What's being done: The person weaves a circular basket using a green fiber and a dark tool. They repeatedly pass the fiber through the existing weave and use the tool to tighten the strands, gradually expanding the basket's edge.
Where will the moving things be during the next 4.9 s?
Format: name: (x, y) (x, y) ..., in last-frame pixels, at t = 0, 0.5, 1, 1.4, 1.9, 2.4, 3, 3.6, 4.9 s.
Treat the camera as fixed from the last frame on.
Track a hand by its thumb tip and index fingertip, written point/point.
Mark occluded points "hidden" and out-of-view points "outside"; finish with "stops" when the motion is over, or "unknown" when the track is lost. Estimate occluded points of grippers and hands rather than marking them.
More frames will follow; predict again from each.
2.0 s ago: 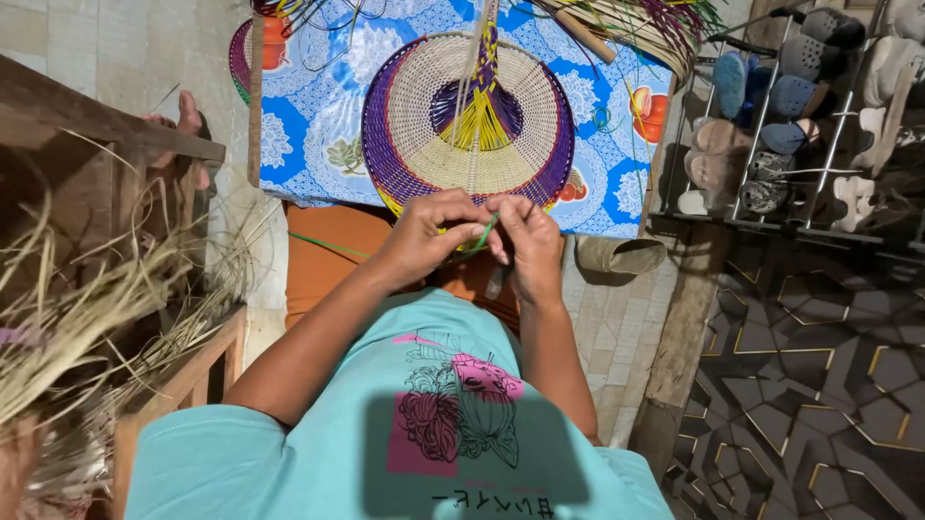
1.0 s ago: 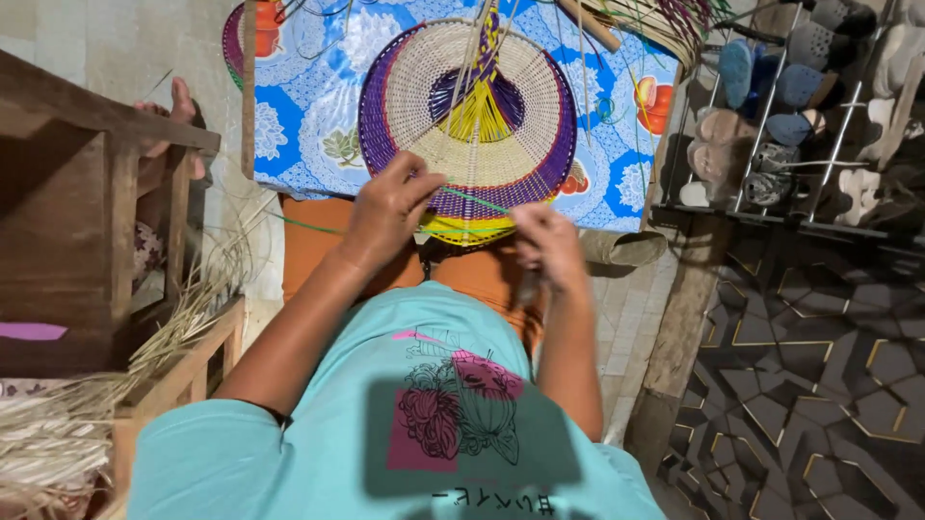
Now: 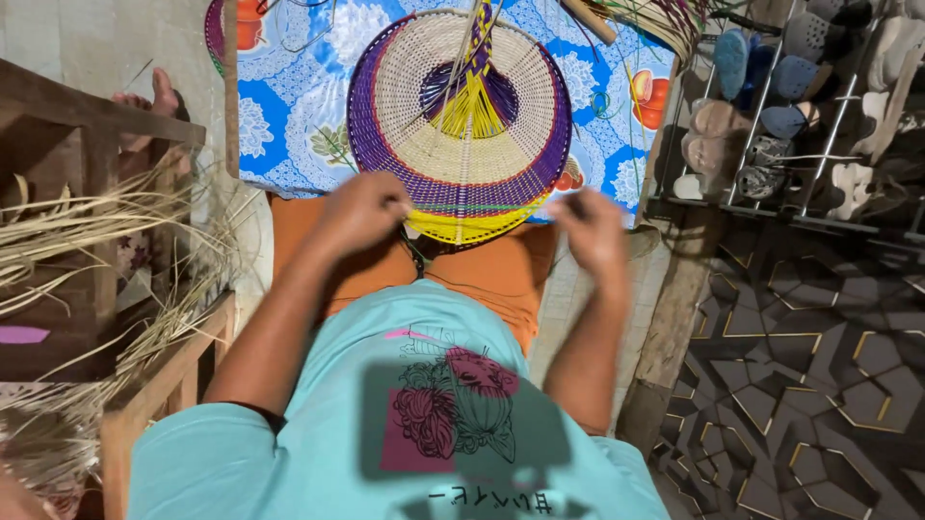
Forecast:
green fiber strand: (477, 211) (490, 203) (518, 199) (522, 162) (529, 151) (524, 155) stops
dark knife tool: (575, 207) (677, 201) (495, 194) (553, 205) (559, 190) (552, 205) (547, 209) stops
left hand: (407, 208)/(406, 209) (414, 211)/(415, 217) (450, 206)/(442, 217) (415, 145)/(414, 120) (393, 142)/(400, 123) (386, 140)/(398, 129) (388, 125)/(422, 100) (427, 193)/(442, 188) (379, 162)/(389, 138)
right hand: (545, 206)/(559, 208) (679, 183)/(681, 176) (471, 209)/(479, 217) (530, 163)/(529, 170) (541, 155)/(534, 161) (541, 155)/(535, 160) stops

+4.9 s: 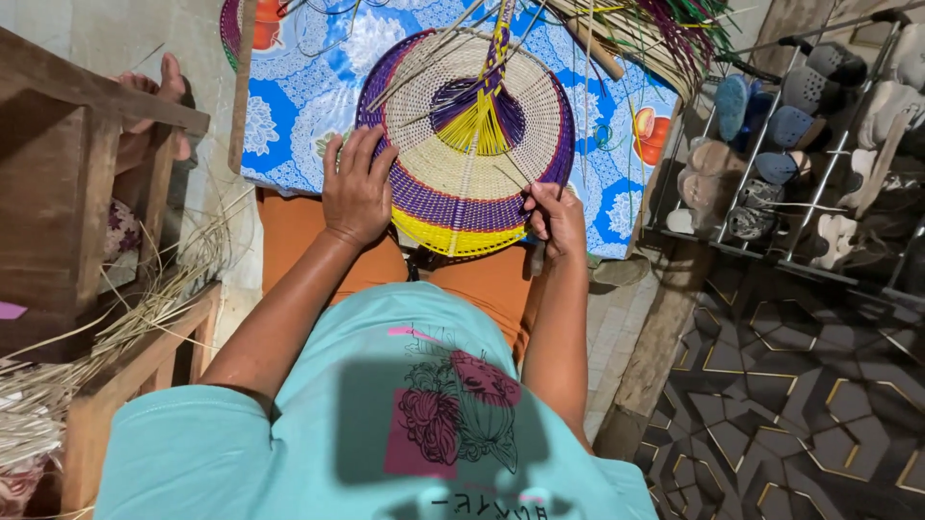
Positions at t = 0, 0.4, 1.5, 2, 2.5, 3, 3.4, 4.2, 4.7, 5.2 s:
round woven fan, purple, cream and yellow: (465, 139) (467, 159) (457, 158) (462, 169) stops
green fiber strand: (519, 176) (497, 226) (552, 149) (535, 172) (494, 173) (494, 169) (493, 168) (493, 167) (494, 171) (468, 207)
dark knife tool: (541, 238) (526, 274) (579, 143) (568, 187) (532, 175) (534, 172) (533, 171) (533, 171) (531, 177) (495, 217)
left hand: (383, 172)/(395, 149) (357, 145)/(367, 122) (393, 177)/(404, 182) (399, 179)/(413, 186) (407, 191)/(429, 190) (413, 212)/(426, 198) (417, 221)/(420, 200) (417, 217)/(424, 196) stops
right hand: (535, 183)/(530, 187) (513, 228)/(511, 233) (561, 142)/(565, 147) (549, 174)/(548, 185) (511, 173)/(509, 181) (511, 170)/(509, 178) (510, 171)/(508, 177) (509, 169)/(507, 177) (510, 174)/(510, 183) (478, 218)/(488, 234)

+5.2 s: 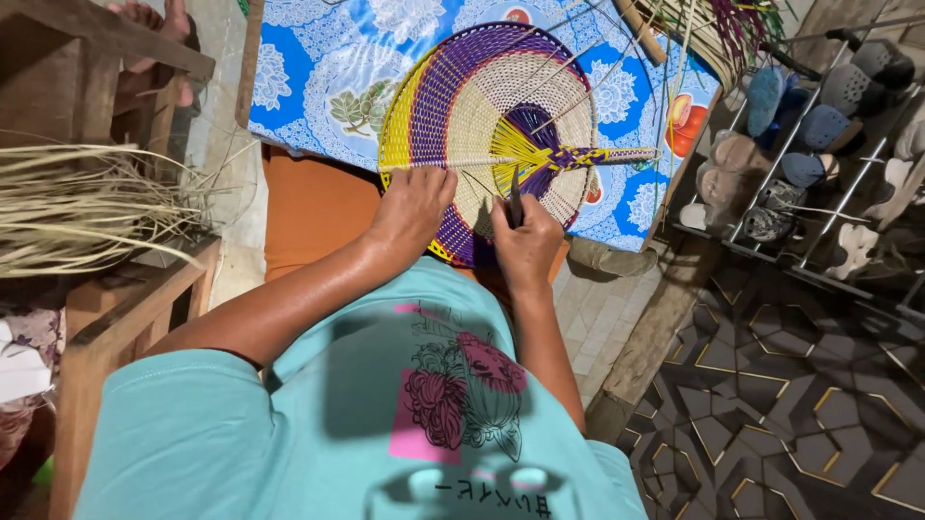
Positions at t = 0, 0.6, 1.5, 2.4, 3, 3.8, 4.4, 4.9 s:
green fiber strand: (488, 189) (491, 187) (501, 188) (505, 185) (518, 168) (511, 171) (503, 168) (505, 166)
dark knife tool: (516, 202) (517, 201) (528, 202) (537, 198) (554, 152) (545, 159) (529, 155) (538, 153)
right hand: (498, 202)/(506, 220) (499, 203)/(510, 218) (511, 201)/(521, 218) (519, 196)/(526, 214) (527, 167)/(537, 178) (515, 170)/(525, 178) (502, 166)/(512, 173) (513, 167)/(524, 171)

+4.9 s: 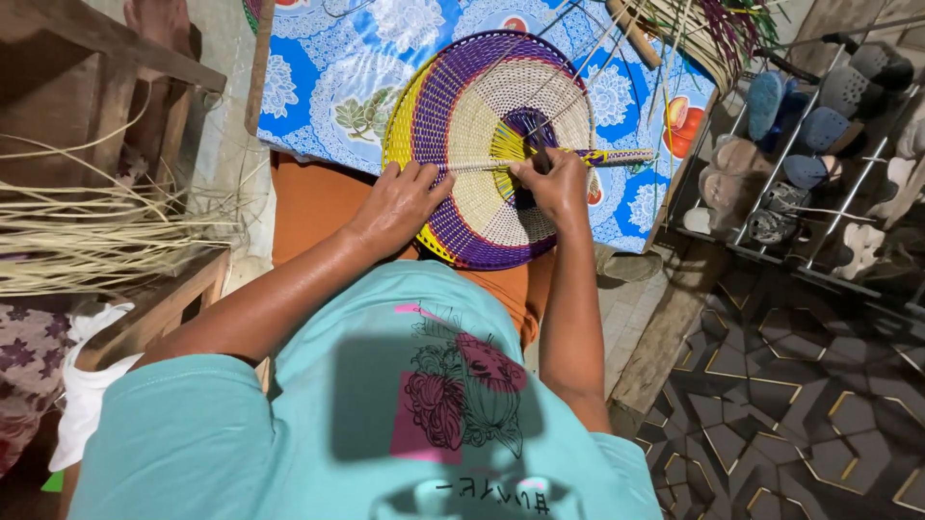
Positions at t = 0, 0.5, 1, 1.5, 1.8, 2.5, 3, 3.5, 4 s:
round woven fan, purple, cream and yellow: (490, 149) (490, 152) (496, 147) (526, 128) stops
green fiber strand: (507, 168) (503, 169) (491, 167) (592, 190) stops
dark knife tool: (539, 155) (536, 156) (504, 153) (539, 129) stops
left hand: (429, 187)/(454, 174) (428, 192)/(453, 180) (439, 193)/(432, 176) (470, 162)/(462, 159) (468, 158)/(462, 159) (472, 155)/(492, 151) stops
right hand: (515, 169)/(526, 172) (511, 168)/(524, 173) (492, 169)/(508, 168) (525, 144)/(537, 142) (515, 155)/(535, 142) (507, 161)/(535, 138) (508, 159)/(536, 138) stops

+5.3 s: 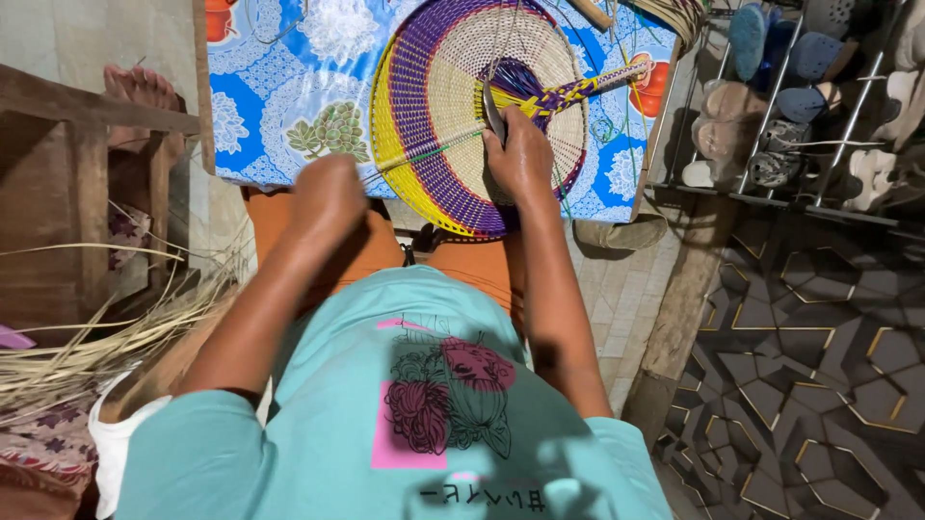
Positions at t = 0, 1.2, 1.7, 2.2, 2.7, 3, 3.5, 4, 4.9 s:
round woven fan, purple, cream and yellow: (480, 116) (484, 115) (480, 164) (485, 171) (490, 156) (464, 110) (436, 116) stops
green fiber strand: (419, 153) (470, 140) (465, 220) (468, 233) (489, 245) (472, 213) (454, 194) (456, 196) (459, 247)
dark knife tool: (493, 114) (422, 186) (460, 257) (460, 266) (487, 293) (467, 269) (468, 244) (498, 234) (518, 304)
left hand: (352, 195)/(349, 188) (398, 173)/(390, 165) (436, 273)/(424, 259) (444, 258)/(429, 260) (470, 289)/(449, 279) (449, 258)/(433, 257) (401, 197)/(415, 196) (432, 187)/(443, 174) (438, 182)/(459, 170)
right hand: (484, 137)/(497, 129) (426, 190)/(414, 181) (440, 257)/(446, 254) (443, 263)/(450, 262) (461, 280)/(467, 278) (444, 253)/(445, 249) (452, 233)/(450, 233) (469, 228)/(472, 222) (484, 288)/(482, 277)

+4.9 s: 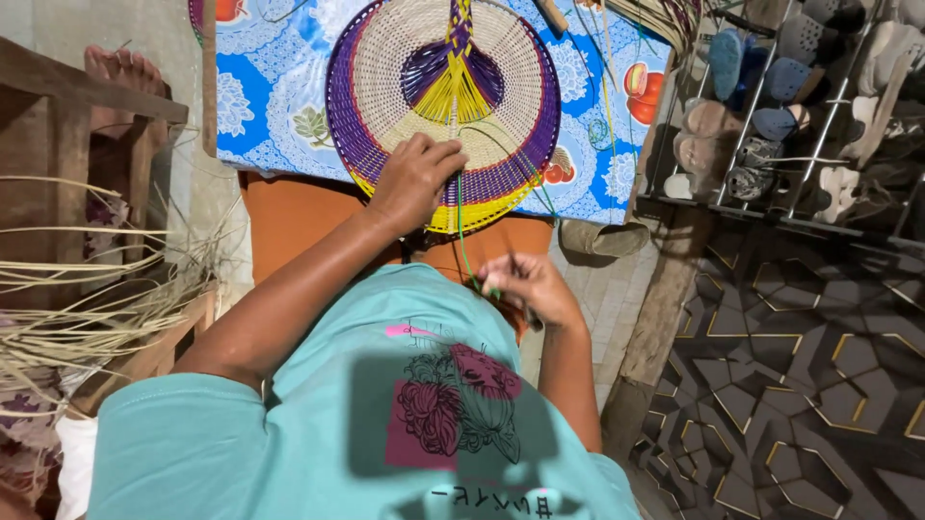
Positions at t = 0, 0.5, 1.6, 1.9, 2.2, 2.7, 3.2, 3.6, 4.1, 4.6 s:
green fiber strand: (462, 238) (463, 226) (477, 139) (475, 142) (478, 164) (477, 163) (477, 163) (476, 163) (474, 163) (455, 168)
dark knife tool: (520, 296) (502, 201) (532, 149) (519, 150) (527, 147) (524, 147) (520, 145) (521, 145) (520, 145) (483, 142)
left hand: (442, 174)/(465, 162) (456, 213)/(449, 208) (436, 165)/(427, 170) (435, 165)/(427, 170) (437, 164)/(429, 167) (435, 158)/(428, 165) (439, 166)/(437, 172) (439, 170)/(437, 170) (439, 173)/(433, 159) (439, 173)/(430, 162)
right hand: (487, 279)/(484, 269) (476, 214)/(477, 196) (513, 162)/(518, 178) (500, 166)/(519, 179) (507, 163)/(518, 172) (500, 166)/(517, 169) (498, 165)/(512, 171) (499, 164)/(515, 170) (497, 165)/(511, 171) (462, 164)/(482, 165)

